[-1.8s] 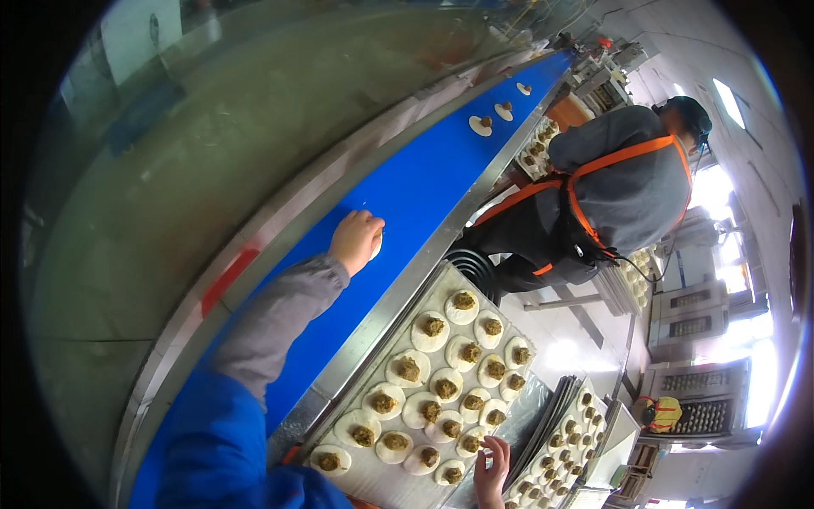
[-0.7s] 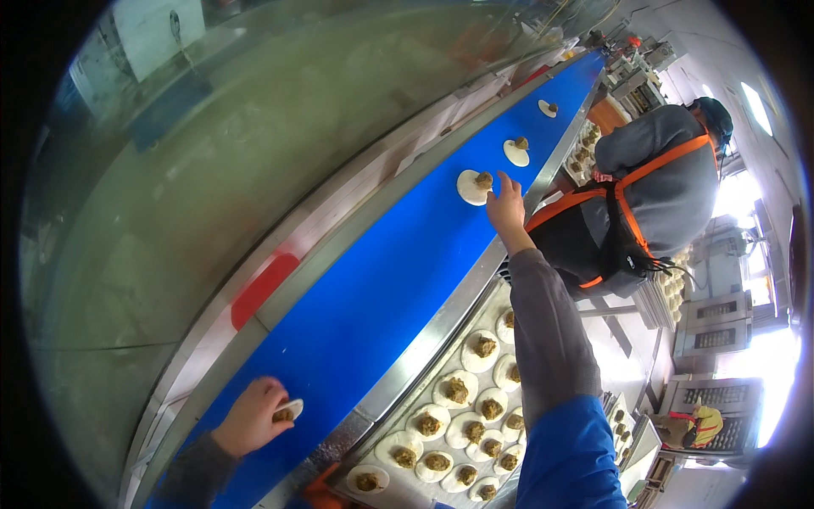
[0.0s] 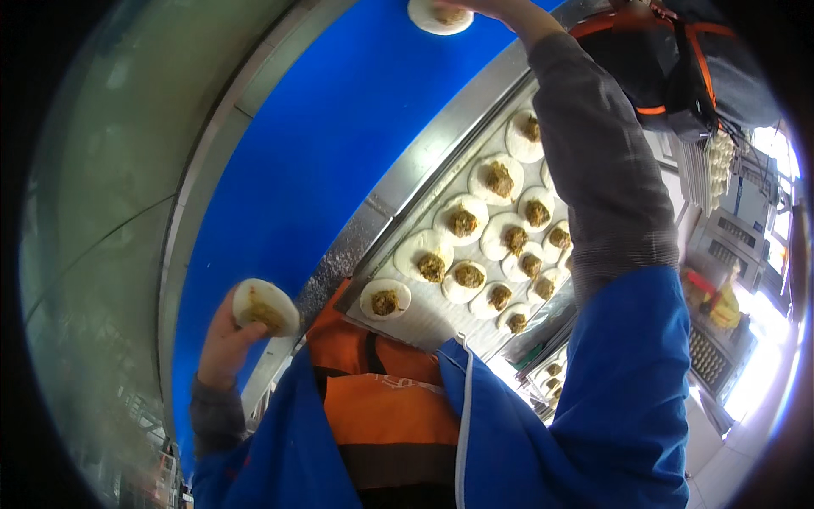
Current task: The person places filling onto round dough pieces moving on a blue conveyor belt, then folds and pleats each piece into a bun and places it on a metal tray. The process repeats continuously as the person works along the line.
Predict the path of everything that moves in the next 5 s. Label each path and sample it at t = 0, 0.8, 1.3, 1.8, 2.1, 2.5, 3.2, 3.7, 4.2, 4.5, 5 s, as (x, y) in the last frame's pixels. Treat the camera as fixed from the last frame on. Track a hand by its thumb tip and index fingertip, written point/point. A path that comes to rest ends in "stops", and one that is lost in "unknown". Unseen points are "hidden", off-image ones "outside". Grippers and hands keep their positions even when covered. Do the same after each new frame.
round dough piece with filling: (266, 309) (436, 315) (428, 320) stops
round dough piece with filling: (440, 14) (457, 341) (476, 291) stops
round dough piece with filling: outside outside (365, 106) (274, 225) (250, 281) (241, 353) (493, 384) (536, 300) (541, 303) (552, 290) (552, 290)
round dough piece with filling: hidden hidden hidden (446, 11) (400, 37) (311, 139) (497, 358) (497, 315) stops
lined metal tray of filled dough: (553, 375) (553, 375) (553, 375) (553, 375) (553, 375) (553, 375) (553, 375) (553, 375) (553, 375) (553, 375) (595, 326)
left hand: (263, 325)/(260, 284) (440, 332)/(443, 305) (371, 125)/(359, 92) (275, 224)/(270, 199) (242, 274)/(234, 250) (227, 334)/(220, 308) (487, 371)/(493, 350) (540, 298)/(542, 283) (538, 312)/(541, 295) (534, 325)/(525, 313) (526, 337)/(511, 315)
right hand: (436, 14)/outside (453, 349)/(460, 317) (516, 243)/(522, 222) (458, 9)/outside (389, 39)/(392, 9) (320, 158)/(325, 120) (481, 342)/(500, 329) (514, 370)/(532, 353) (547, 411)/(552, 405) (543, 397)/(548, 393) (512, 400)/(512, 390)

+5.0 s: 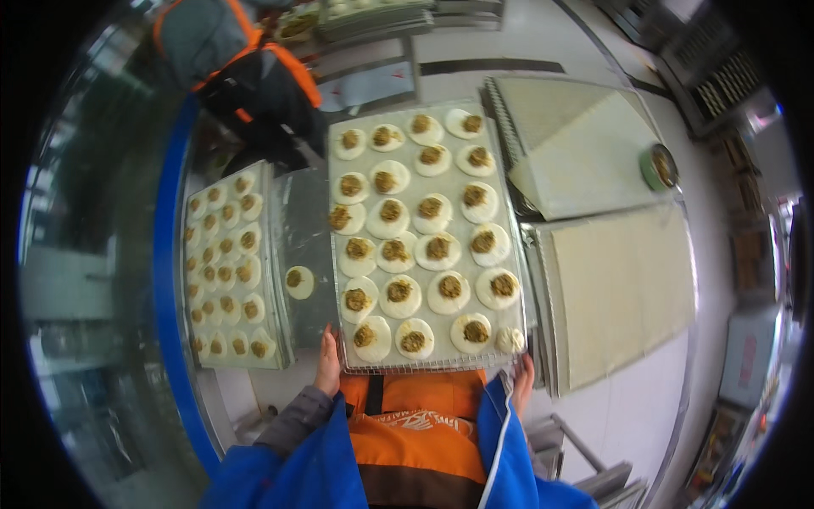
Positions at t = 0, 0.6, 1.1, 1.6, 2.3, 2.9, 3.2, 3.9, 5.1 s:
filled dough piece for a bun: (472, 332) (499, 352) (507, 337) (501, 290) (484, 314) (488, 313) (496, 310) (478, 330) (415, 375)
filled dough piece for a bun: (415, 340) (431, 360) (435, 347) (432, 312) (407, 348) stops
lined metal tray of filled dough: (420, 229) (426, 234) (429, 236) (430, 223) (415, 253) stops
left hand: (322, 337)/(330, 327) (309, 325)/(323, 319) (361, 373)/(366, 367) (389, 330)/(385, 322) (371, 362)/(366, 346) (469, 338)/(467, 320) (480, 328)/(477, 311) (455, 356)/(466, 338) (416, 388)/(414, 373)
right hand: (525, 373)/(524, 360) (470, 374)/(471, 371) (492, 373)/(493, 368) (452, 338)/(457, 327) (441, 384)/(440, 369) (499, 323)/(493, 316) (493, 310)/(493, 304) (482, 337)/(477, 325) (429, 390)/(428, 386)

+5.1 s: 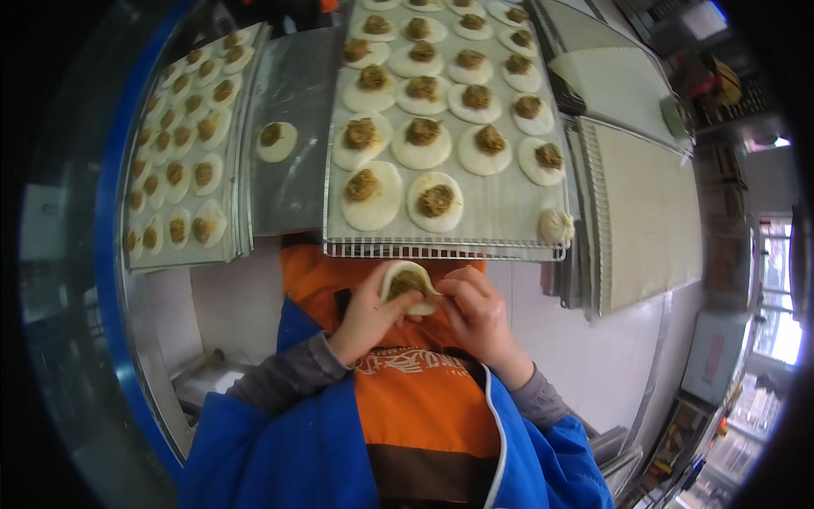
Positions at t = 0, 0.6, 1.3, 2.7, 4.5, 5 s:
filled dough piece for a bun: (408, 288) (423, 304) (417, 321) (397, 303) (374, 316) (370, 321)
left hand: (417, 298)/(413, 276) (426, 310)/(426, 284) (420, 322)/(425, 296) (398, 301)/(408, 277) (355, 290)/(383, 292) (352, 305)/(383, 293)
right hand: (439, 300)/(440, 290) (436, 304)/(438, 290) (427, 314)/(426, 299) (406, 310)/(403, 293) (391, 323)/(379, 310) (394, 324)/(382, 313)

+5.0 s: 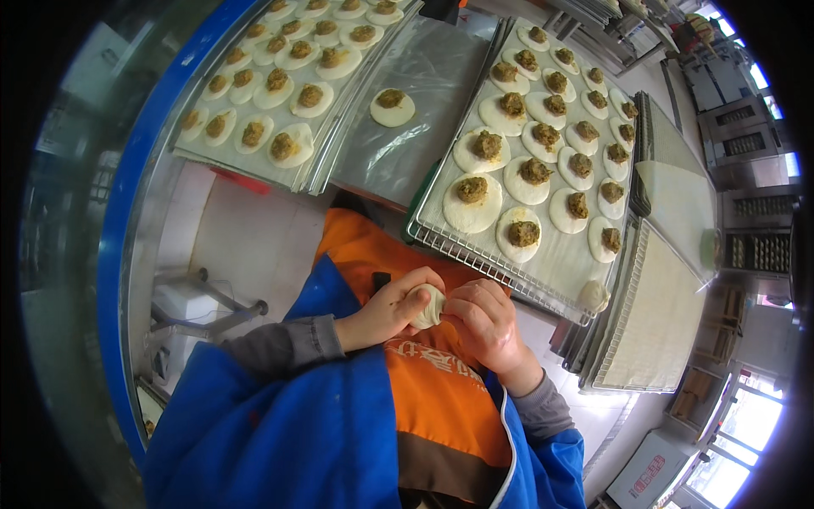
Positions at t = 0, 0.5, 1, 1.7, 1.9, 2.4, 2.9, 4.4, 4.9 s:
round dough piece with filling: (253, 134) (253, 134) (253, 134) (253, 134) (253, 134) (253, 134) (253, 134) (276, 127) (280, 126)
round dough piece with filling: (289, 146) (289, 146) (289, 146) (289, 146) (289, 146) (289, 146) (289, 146) (329, 136) (348, 129)
filled dough piece for a bun: (426, 307) (417, 315) (463, 309) (571, 272) stops
left hand: (429, 286)/(445, 287) (419, 269)/(438, 308) (448, 280)/(465, 288) (444, 255)/(460, 252) (344, 209)/(365, 199) (168, 161)/(168, 155) (185, 139)/(188, 136) (186, 120)/(199, 121) (176, 146)/(187, 142)
right hand: (446, 319)/(448, 304) (438, 326)/(437, 309) (456, 326)/(469, 311) (550, 280)/(577, 255) (555, 272)/(586, 246) (368, 199)/(369, 182) (333, 184)/(331, 180) (358, 147)/(340, 146) (344, 147)/(367, 129)

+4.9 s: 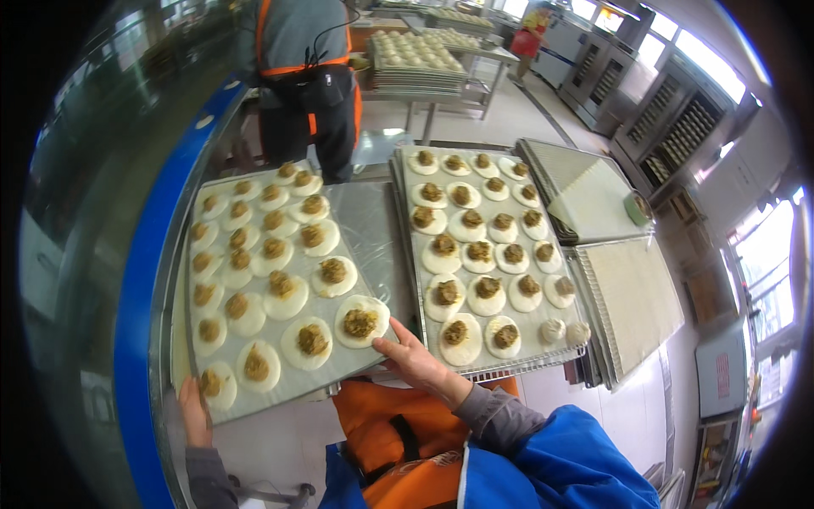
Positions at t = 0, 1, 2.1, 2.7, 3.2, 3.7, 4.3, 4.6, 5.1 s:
round dough piece with filling: (258, 366) (592, 310) (620, 290) stops
round dough piece with filling: (308, 342) (633, 304) (643, 284) stops
round dough piece with filling: (361, 322) (663, 304) (654, 284) stops
filled dough piece for a bun: (502, 336) (502, 336) (502, 336) (502, 336) (497, 313) (520, 316) (451, 369) (449, 387) (464, 393)
lined metal tray of filled dough: (267, 274) (595, 229) (587, 223) (595, 223) stops
left hand: (192, 381)/(197, 373) (505, 300)/(505, 301) (585, 304)/(582, 294) (478, 323)/(477, 306) (495, 321)/(476, 314) (514, 332)/(503, 307) (460, 365)/(447, 352) (454, 386)/(452, 378) (466, 401)/(453, 369)
right hand: (375, 339)/(372, 314) (659, 325)/(652, 304) (655, 296)/(654, 292) (573, 327)/(568, 300) (507, 310)/(497, 298) (524, 306)/(523, 299) (466, 347)/(463, 344) (458, 376)/(449, 376) (474, 394)/(469, 385)

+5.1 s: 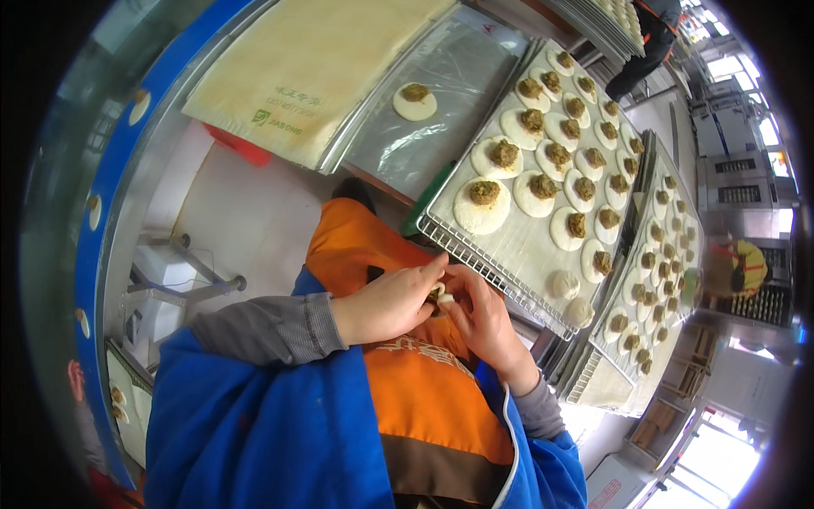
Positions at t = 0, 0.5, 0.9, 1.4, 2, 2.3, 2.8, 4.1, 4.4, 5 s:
filled dough piece for a bun: (438, 296) (416, 307) (433, 306) (418, 309) (422, 306) (430, 297) (431, 297) (434, 286) (433, 289) (428, 295)
left hand: (433, 306)/(446, 266) (425, 305)/(431, 297) (423, 311)/(443, 287) (417, 309)/(433, 300) (417, 308)/(438, 289) (424, 308)/(441, 285) (413, 302)/(440, 278) (429, 267)/(443, 280) (435, 261)/(445, 276) (437, 270)/(439, 286)
right hand: (446, 304)/(448, 291) (441, 310)/(439, 295) (440, 317)/(443, 299) (437, 319)/(435, 303) (437, 320)/(438, 298) (442, 309)/(446, 291) (440, 311)/(441, 293) (444, 299)/(452, 284) (444, 301)/(449, 288) (440, 310)/(444, 294)

